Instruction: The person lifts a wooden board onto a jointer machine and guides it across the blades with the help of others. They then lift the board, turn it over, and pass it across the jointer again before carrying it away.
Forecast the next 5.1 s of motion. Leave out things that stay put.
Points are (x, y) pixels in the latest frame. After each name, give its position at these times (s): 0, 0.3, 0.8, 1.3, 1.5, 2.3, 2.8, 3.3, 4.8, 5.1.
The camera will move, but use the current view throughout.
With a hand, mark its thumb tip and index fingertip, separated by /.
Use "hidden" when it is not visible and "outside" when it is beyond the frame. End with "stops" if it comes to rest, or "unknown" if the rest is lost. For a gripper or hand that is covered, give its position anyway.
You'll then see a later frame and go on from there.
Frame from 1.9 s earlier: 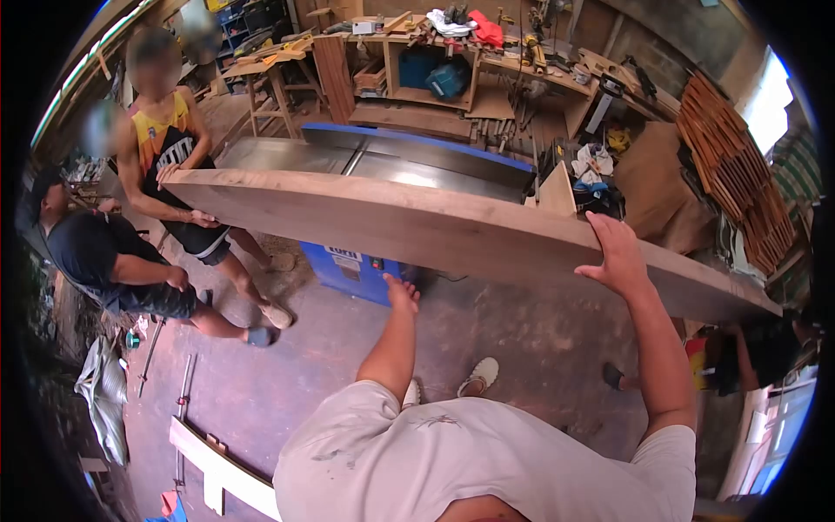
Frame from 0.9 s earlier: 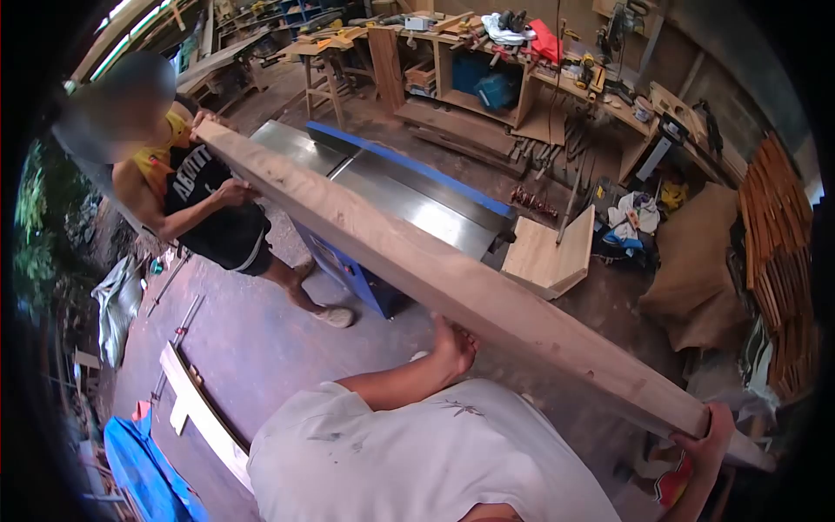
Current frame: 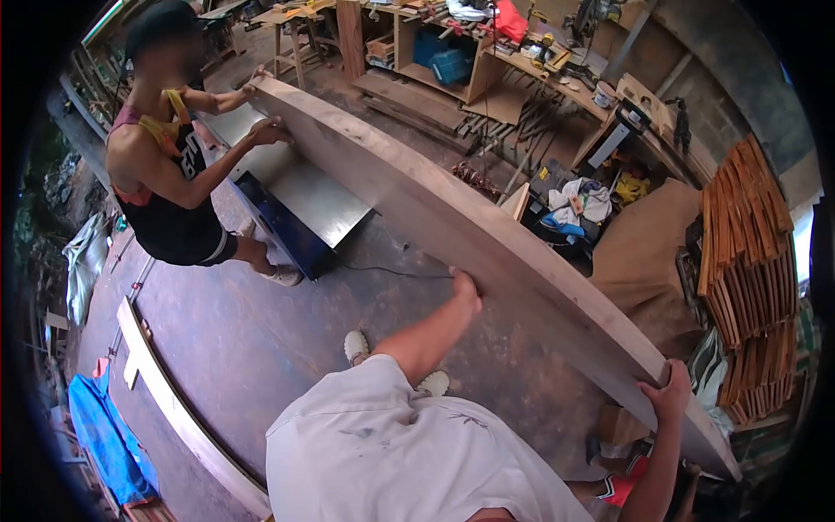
long wide wooden board: (522, 284) (515, 279) (476, 243) (424, 197) (430, 193) (418, 199) (410, 192) (425, 189) (417, 173) (418, 170)
left hand: (453, 265)/(474, 268) (446, 260)/(459, 275) (431, 252)/(408, 228) (359, 217)/(338, 192) (373, 207)/(339, 182) unknown
right hand: (639, 389)/(667, 365) (635, 373)/(665, 347) (598, 342)/(627, 299) (466, 224)/(482, 181) (451, 209)/(466, 165) (452, 200)/(440, 143) (445, 194)/(419, 137) (434, 186)/(408, 130) (369, 149)/(354, 106) (354, 136)/(341, 97)

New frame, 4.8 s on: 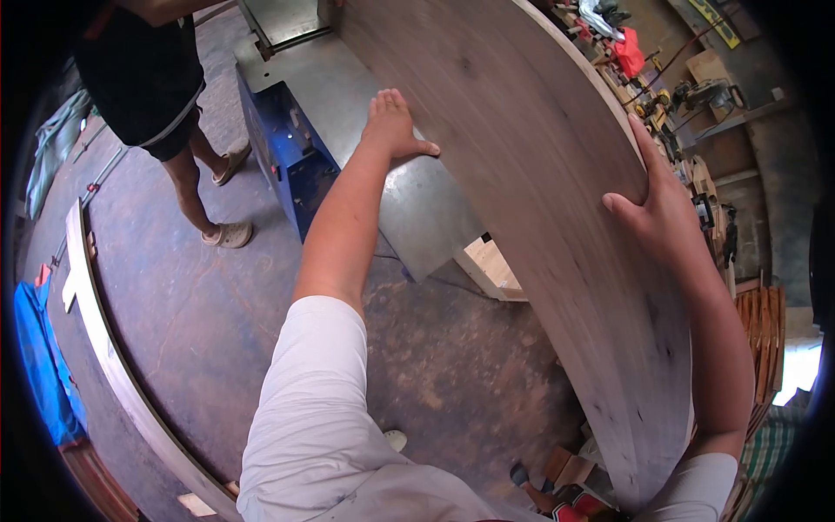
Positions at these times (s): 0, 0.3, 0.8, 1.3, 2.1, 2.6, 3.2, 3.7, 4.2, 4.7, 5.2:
long wide wooden board: (581, 222) (575, 212) (558, 190) (537, 165) (505, 132) (472, 106) (440, 59) (440, 31) (425, 25) (415, 24) (418, 28)
left hand: (435, 153)/(394, 91) (421, 134)/(382, 76) (419, 134)/(382, 78) (420, 132)/(381, 77) (420, 133)/(380, 78) (422, 132)/(379, 77) (421, 126)/(380, 74) (421, 131)/(380, 77) stops
right hand: (616, 200)/(635, 116) (591, 153)/(608, 76) (520, 62)/outside (486, 30)/outside (455, 6)/outside outside outside (629, 233)/(662, 150) (581, 140)/(605, 61) (552, 98)/(571, 32) (549, 100)/(572, 37)

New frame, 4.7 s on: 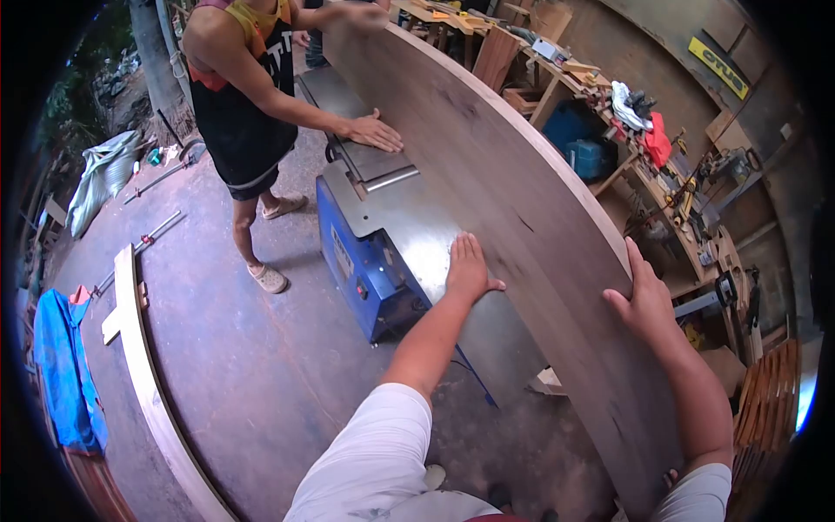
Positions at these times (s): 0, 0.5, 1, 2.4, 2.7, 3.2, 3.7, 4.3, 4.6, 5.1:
long wide wooden board: (509, 202) (506, 203) (491, 200) (486, 185) (469, 162) (446, 134) (432, 115) (451, 144) (449, 153) (439, 140)
right hand: (611, 297)/(631, 238) (609, 295)/(631, 239) (609, 292)/(630, 239) (534, 180)/(553, 139) (500, 142)/(519, 110) (452, 98)/(471, 73) (541, 183)/(538, 130) (607, 283)/(617, 226) (586, 251)/(595, 194) (549, 197)/(556, 145)

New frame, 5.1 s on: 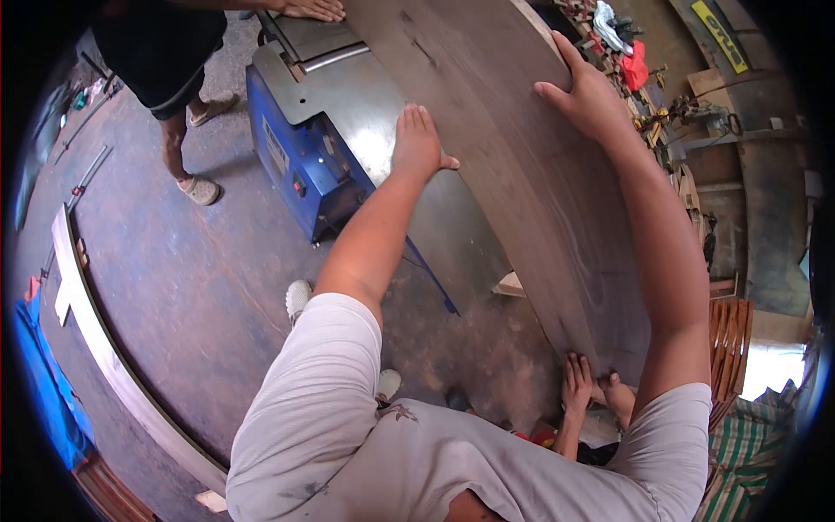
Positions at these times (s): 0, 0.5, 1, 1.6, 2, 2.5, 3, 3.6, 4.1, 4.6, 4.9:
long wide wooden board: (398, 16) outside outside outside outside outside outside stops
right hand: (540, 85)/(556, 31) (490, 21)/outside outside (587, 164)/(605, 98) (566, 127)/(582, 62) (540, 87)/(552, 26) (396, 51)/outside (375, 470)/(386, 463) (199, 444)/(216, 422) (237, 440)/(250, 419) (234, 441)/(250, 421)

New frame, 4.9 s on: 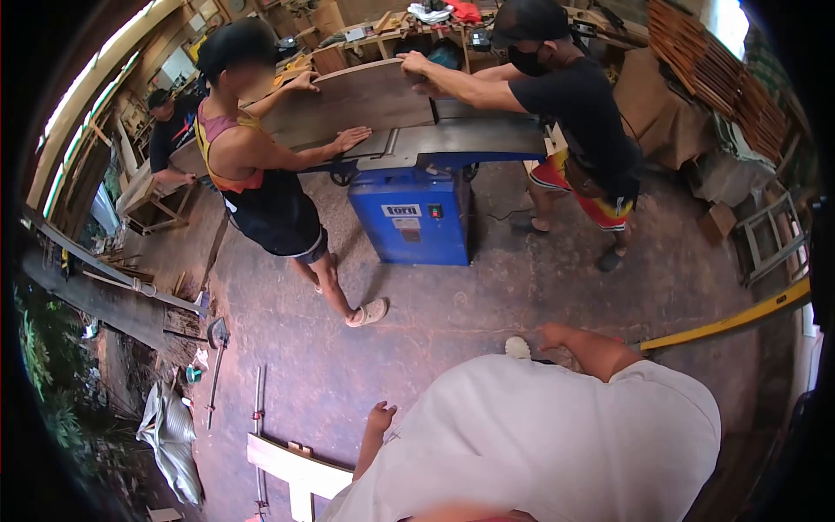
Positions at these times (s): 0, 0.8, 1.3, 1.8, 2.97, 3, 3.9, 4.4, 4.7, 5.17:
left hand: (397, 407)/(384, 402) (407, 407)/(396, 403) (400, 409)/(392, 404) (398, 403)/(390, 398) (399, 415)/(390, 411) (398, 415)/(389, 410) (397, 416)/(388, 412) (402, 421)/(403, 427) (408, 412)/(409, 423) (435, 407)/(432, 421)
right hand: (538, 354)/(535, 332) (544, 351)/(541, 331) (541, 355)/(537, 335) (540, 356)/(539, 337) (531, 363)/(535, 345) (531, 364)/(535, 346) (531, 362)/(532, 345) (530, 362)/(530, 345) (532, 370)/(534, 354) (555, 382)/(556, 369)

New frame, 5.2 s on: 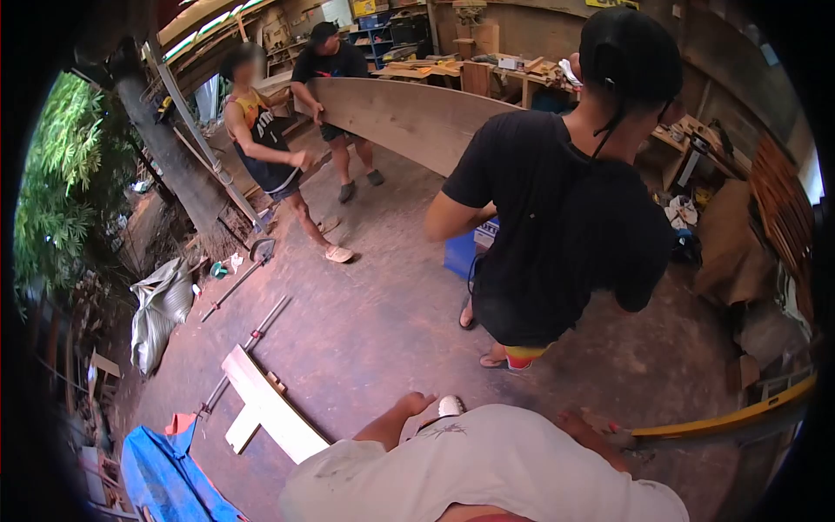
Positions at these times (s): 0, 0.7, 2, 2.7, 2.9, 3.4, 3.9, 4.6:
left hand: (438, 394)/(425, 408) (466, 426)/(458, 424) (468, 317)/(467, 322) (482, 362)/(471, 363) (472, 356)/(461, 356) (465, 377)/(456, 376) (529, 359)/(518, 357) (557, 328)/(550, 326)
right hand: (549, 426)/(553, 418) (564, 459)/(568, 450) (608, 214)/(618, 189) (581, 360)/(582, 371) (597, 351)/(598, 368) (587, 388)/(593, 403) (613, 391)/(615, 405) (638, 325)/(641, 329)

